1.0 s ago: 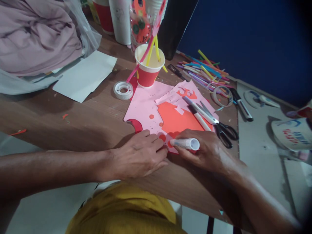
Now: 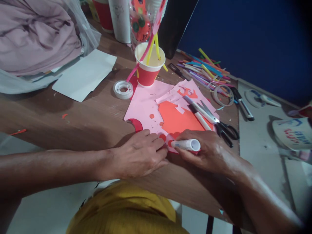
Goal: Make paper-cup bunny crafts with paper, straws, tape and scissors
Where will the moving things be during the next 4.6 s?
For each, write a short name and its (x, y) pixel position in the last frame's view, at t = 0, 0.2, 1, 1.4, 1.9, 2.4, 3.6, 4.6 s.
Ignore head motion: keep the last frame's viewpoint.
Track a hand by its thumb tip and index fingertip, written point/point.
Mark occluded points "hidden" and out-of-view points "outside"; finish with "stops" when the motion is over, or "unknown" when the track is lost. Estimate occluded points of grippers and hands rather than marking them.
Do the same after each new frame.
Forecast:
white glue tube: (187, 145) (187, 143) (185, 146) (187, 138) (186, 141) (194, 136) (176, 138) (175, 137)
left hand: (168, 163)/(163, 152) (168, 163)/(163, 151) (166, 162)/(161, 154) (166, 163)/(164, 150) (166, 159)/(165, 149) (166, 160)/(162, 153) (152, 147)/(149, 148) (153, 148)/(148, 148)
right hand: (179, 149)/(180, 149) (178, 148)/(179, 148) (178, 150)/(175, 148) (180, 144)/(178, 143) (178, 147)/(176, 144) (185, 141)/(184, 140) (170, 141)/(169, 135) (169, 140)/(169, 137)

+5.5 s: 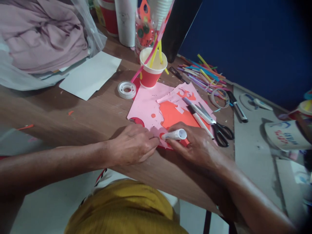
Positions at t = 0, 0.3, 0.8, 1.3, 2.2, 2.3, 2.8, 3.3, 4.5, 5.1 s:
white glue tube: (175, 135) (176, 132) (174, 135) (174, 133) (173, 135) (175, 134) (173, 134) (174, 136) (188, 128) (204, 108)
small red paper cutout: (161, 136) (162, 136) (160, 136) (161, 136) (159, 137) (161, 136) (160, 137) (160, 137) (170, 138) (191, 128)
left hand: (156, 144)/(150, 145) (155, 145)/(150, 145) (155, 145)/(149, 145) (155, 145)/(150, 145) (155, 144)/(150, 144) (155, 144)/(150, 145) (156, 145)/(150, 145) (155, 145)/(149, 145) (164, 136)/(169, 139) (190, 128)/(187, 129)
right hand: (170, 138)/(169, 136) (170, 136)/(170, 132) (168, 138)/(168, 136) (168, 135)/(167, 132) (167, 138)/(167, 136) (169, 138)/(168, 136) (168, 138)/(168, 135) (169, 139)/(168, 137) (189, 121)/(186, 132) (210, 115)/(204, 108)

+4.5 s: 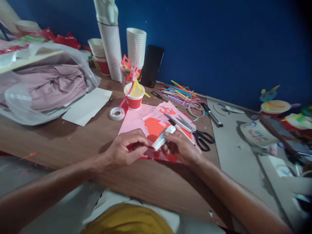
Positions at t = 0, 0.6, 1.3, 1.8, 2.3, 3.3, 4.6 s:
white glue tube: (164, 138) (171, 121) (155, 127) (154, 122) (157, 122) stops
small red paper cutout: (150, 148) (160, 137) (166, 134) (168, 135) (170, 139) (168, 136) (168, 137)
left hand: (145, 147)/(149, 149) (159, 138)/(158, 138) (164, 133)/(164, 133) (165, 136)/(164, 135) (167, 137)/(165, 138) stops
right hand: (163, 132)/(164, 142) (175, 126)/(172, 121) (167, 130)/(157, 152) (165, 133)/(156, 150) (167, 132)/(153, 144) (163, 137)/(158, 143) (161, 138)/(156, 142)

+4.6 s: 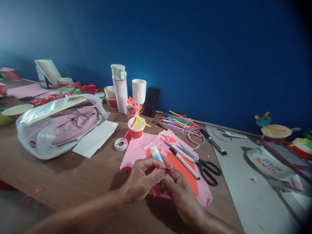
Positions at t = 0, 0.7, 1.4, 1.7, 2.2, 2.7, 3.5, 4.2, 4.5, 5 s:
white glue tube: (157, 157) (157, 154) (156, 153) (157, 154) (157, 153) (157, 153) (156, 151) stops
small red paper cutout: (168, 171) (167, 169) (166, 167) (167, 166) (167, 166) (167, 166) (166, 164) (167, 164) (167, 164) (165, 162)
left hand: (167, 170)/(164, 172) (165, 169)/(163, 170) (165, 167)/(163, 169) (166, 167)/(164, 169) (166, 167)/(164, 169) (165, 166)/(163, 167) stops
right hand: (161, 172)/(157, 176) (164, 168)/(154, 173) (164, 167)/(157, 183) (160, 171)/(159, 174) (161, 170)/(159, 174) (159, 171)/(157, 175) (160, 168)/(156, 172) (162, 167)/(154, 174) (160, 170)/(156, 173) (161, 169)/(157, 179)

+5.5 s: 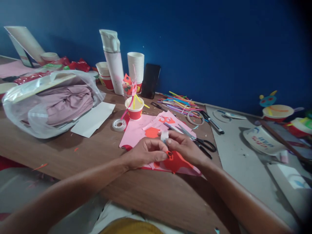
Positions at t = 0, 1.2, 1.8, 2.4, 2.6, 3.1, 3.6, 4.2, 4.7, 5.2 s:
white glue tube: (165, 137) (198, 125) stops
small red paper cutout: (170, 155) (163, 138) (163, 144) (162, 146) (163, 145) (162, 145) (164, 138) stops
left hand: (167, 154)/(164, 153) (160, 139)/(159, 142) (160, 146)/(160, 147) (160, 142)/(162, 148) (161, 143)/(161, 147) (160, 142)/(160, 145) (112, 121)/(110, 131) (118, 104)/(117, 103) (125, 109)/(123, 106) (135, 108)/(124, 94)
right hand: (168, 137)/(161, 137) (198, 119)/(203, 112) (169, 139)/(168, 142) (167, 143)/(168, 148) (167, 143)/(169, 147) (165, 143)/(168, 148) (166, 138)/(168, 143) stops

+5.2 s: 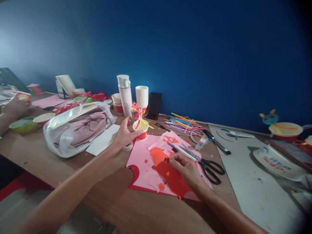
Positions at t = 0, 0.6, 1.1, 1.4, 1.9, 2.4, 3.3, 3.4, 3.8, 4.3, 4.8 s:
small red paper cutout: (167, 160) (174, 153) (173, 155) (172, 156) (168, 156) (142, 143) stops
red paper-cup bunny with straws: (140, 130) (152, 133) (162, 139) (163, 139) (163, 140) (165, 136) stops
left hand: (142, 130)/(133, 118) (151, 137)/(148, 121) (163, 144)/(163, 125) (163, 144)/(163, 126) (144, 139)/(147, 136) (145, 142)/(149, 143) (143, 147)/(148, 145) (143, 147)/(148, 145) (143, 146)/(147, 146) (147, 145)/(147, 146) (148, 142)/(148, 145)
right hand: (170, 160)/(172, 164) (177, 153)/(177, 157) (176, 154)/(177, 159) (175, 155)/(176, 160) (171, 155)/(171, 159) (147, 143)/(145, 147) (150, 139)/(152, 143) (150, 139)/(152, 143) (148, 138)/(152, 142) (151, 140)/(152, 141) (150, 139)/(150, 139)

